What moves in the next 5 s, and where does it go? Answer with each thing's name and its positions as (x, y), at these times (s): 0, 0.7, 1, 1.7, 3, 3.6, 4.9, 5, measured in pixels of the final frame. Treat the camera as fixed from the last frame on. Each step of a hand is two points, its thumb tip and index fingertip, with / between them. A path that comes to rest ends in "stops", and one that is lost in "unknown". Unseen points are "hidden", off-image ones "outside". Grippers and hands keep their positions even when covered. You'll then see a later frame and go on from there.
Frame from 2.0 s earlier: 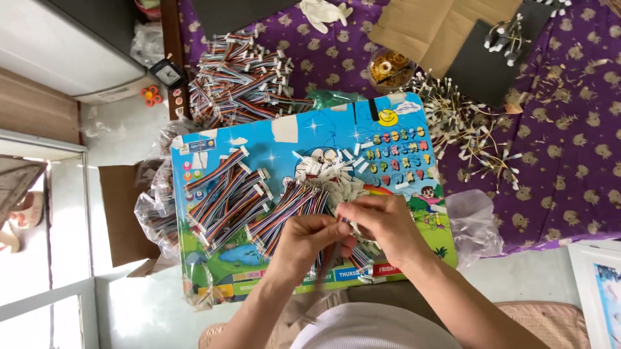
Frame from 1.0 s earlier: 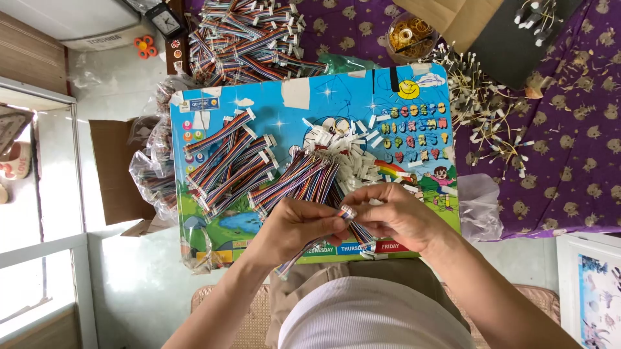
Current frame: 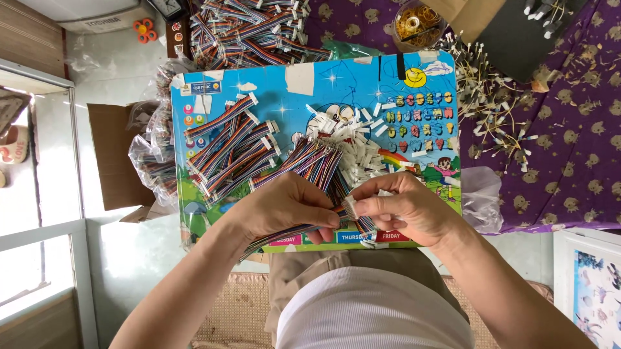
multicolored ribbon cable: (288, 232) (287, 225) (285, 224) (288, 225) (291, 228) (288, 229) (289, 209) (286, 205)
small white plastic connector: (350, 207) (347, 206) (348, 208) (353, 208) (351, 209) (349, 199) (349, 196) (346, 194)
handful of white plastic connectors: (390, 207) (386, 196) (385, 199) (390, 201) (387, 200) (382, 198) (381, 196) (377, 194)
left hand: (337, 223)/(341, 221) (337, 215)/(338, 218) (335, 219)/(340, 219) (340, 221)/(344, 221) (337, 223)/(342, 223) (342, 207)/(340, 218) (337, 201)/(330, 214) (331, 199)/(323, 211)
right hand: (360, 211)/(350, 203) (357, 211)/(351, 203) (355, 213)/(349, 205) (361, 214)/(353, 204) (358, 212)/(349, 205) (348, 199)/(347, 198) (355, 203)/(350, 192) (350, 201)/(346, 191)

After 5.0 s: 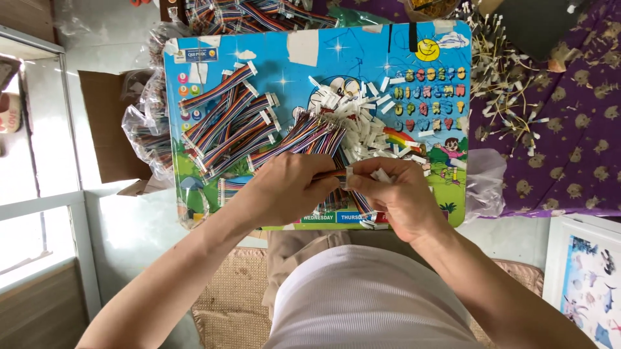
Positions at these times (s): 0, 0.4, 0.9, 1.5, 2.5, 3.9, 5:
multicolored ribbon cable: (285, 184) (273, 177) (239, 151) stops
multicolored ribbon cable: hidden hidden hidden (323, 161) (365, 134) (340, 210) (323, 210)
small white plastic connector: (349, 174) (331, 169) (278, 134) stops
handful of white plastic connectors: (381, 175) (367, 171) (372, 185) hidden hidden (382, 188) (385, 178)
left hand: (333, 179)/(324, 191) (322, 165)/(322, 177) (269, 169)/(266, 161) (319, 163)/(320, 182) (342, 177)/(366, 165) (370, 189)/(359, 205) (373, 190)/(379, 191)
right hand: (352, 181)/(348, 171) (338, 175)/(334, 169) (353, 155)/(340, 158) (332, 193)/(325, 208) (390, 198)/(389, 217) (375, 160)/(359, 161) (377, 147)/(356, 137)

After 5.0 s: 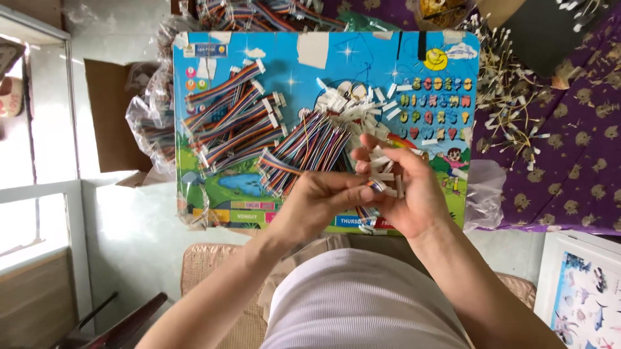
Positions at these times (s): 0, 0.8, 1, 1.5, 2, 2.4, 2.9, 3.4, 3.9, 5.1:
multicolored ribbon cable: (328, 211) (321, 208) (313, 203) (316, 202) (306, 208) (305, 206) (303, 205) (300, 203) (301, 202) (294, 201)
small white plastic connector: hidden (373, 189) (365, 183) (370, 184) (367, 192) (365, 191) (362, 192) (359, 188) (358, 187) (351, 188)
handful of white plastic connectors: (390, 183) (396, 198) (397, 201) (401, 211) (411, 209) (409, 208) (406, 188) (402, 187) (400, 185) (390, 192)
left hand: (379, 194)/(385, 195) (368, 204)/(369, 206) (359, 197)/(363, 200) (363, 197)/(370, 197) (354, 207)/(357, 207) (353, 206)/(354, 205) (351, 205)/(351, 206) (349, 197)/(348, 200) (351, 196)/(350, 200) (340, 191)/(340, 209)
right hand: (384, 152)/(363, 141) (369, 188)/(359, 184) (373, 195)/(361, 183) (373, 188)/(373, 186) (374, 195)/(362, 182) (373, 197)/(361, 179) (369, 196)/(360, 183) (364, 193)/(359, 183) (363, 189)/(356, 181) (349, 191)/(349, 182)

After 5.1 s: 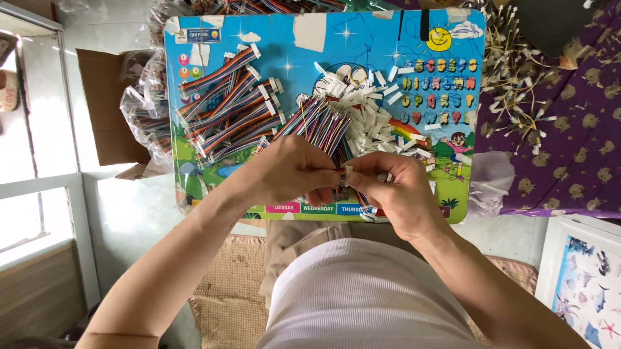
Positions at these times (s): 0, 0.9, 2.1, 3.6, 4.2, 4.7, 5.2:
multicolored ribbon cable: (289, 189) (278, 182) (275, 189) hidden hidden hidden hidden
multicolored ribbon cable: hidden hidden hidden (310, 137) (319, 127) (304, 159) (326, 211)
left hand: (336, 178)/(336, 197) (332, 176)/(324, 190) (325, 181)/(319, 193) (316, 162)/(318, 159) (338, 182)/(337, 198) (290, 115)/(303, 112) (364, 180)/(349, 201)
right hand: (346, 178)/(345, 168) (347, 176)/(343, 167) (345, 185)/(337, 176) (324, 192)/(321, 206) (331, 192)/(338, 206) (325, 218)/(353, 243) (352, 145)/(346, 159)

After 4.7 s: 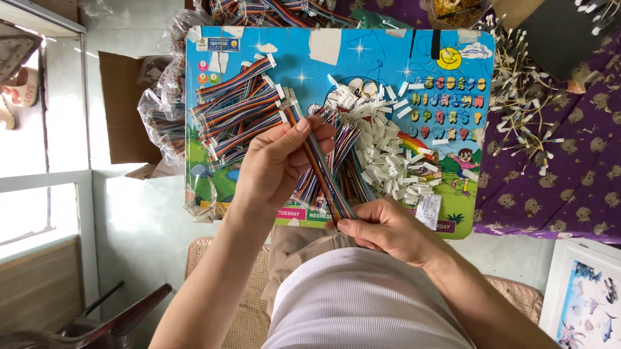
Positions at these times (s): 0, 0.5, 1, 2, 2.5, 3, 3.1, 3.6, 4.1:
multicolored ribbon cable: (318, 167) (337, 218) (326, 210) (315, 207) (314, 206) (310, 201) stops
small white plastic connector: hidden hidden hidden (360, 179) (369, 186) (370, 192) (369, 186) (369, 192) (365, 192)
handful of white plastic connectors: hidden hidden hidden (388, 199) (399, 203) (399, 189) (400, 189) (408, 187) (405, 186)
left hand: (307, 124)/(319, 122) (376, 190)/(361, 209) (370, 172)/(369, 186) (358, 193)/(361, 200) (361, 200)/(364, 203) (361, 201)/(368, 199) (351, 201)/(355, 203) stops
right hand: (335, 225)/(361, 252) (366, 156)/(359, 169) (371, 147)/(364, 159) (369, 175)/(354, 170) (376, 185)/(361, 172) (374, 195)/(361, 187) (378, 191)/(365, 183) (378, 196)/(365, 182) (372, 197)/(363, 183)

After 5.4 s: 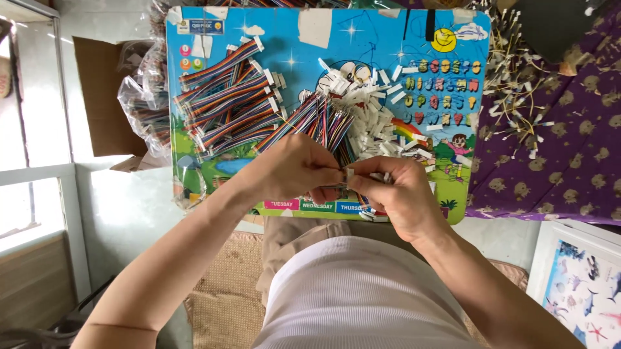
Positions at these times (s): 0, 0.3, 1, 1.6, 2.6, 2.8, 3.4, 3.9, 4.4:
multicolored ribbon cable: (289, 188) (285, 187) (278, 187) (240, 86) stops
multicolored ribbon cable: hidden hidden hidden (323, 154) (317, 152) (321, 145) (324, 196) (317, 202) (316, 206)
small white plastic connector: (349, 175) (345, 175) (342, 171) (275, 58) stops
handful of white plastic connectors: (386, 177) (383, 177) (377, 175) (399, 181) hidden hidden hidden hidden hidden
left hand: (339, 175)/(339, 193) (334, 175)/(334, 195) (334, 171)/(328, 182) (331, 191)/(314, 164) (324, 143)/(330, 158) (338, 164)/(336, 179) (358, 169)/(356, 171) (364, 171)/(366, 181) (361, 174)/(354, 196)
right hand: (350, 182)/(346, 171) (350, 181)/(343, 170) (345, 173)/(343, 161) (382, 141)/(376, 157) (339, 213)/(344, 221) (340, 211)/(345, 219) (361, 162)/(357, 181) (366, 144)/(364, 174) (369, 146)/(361, 169)

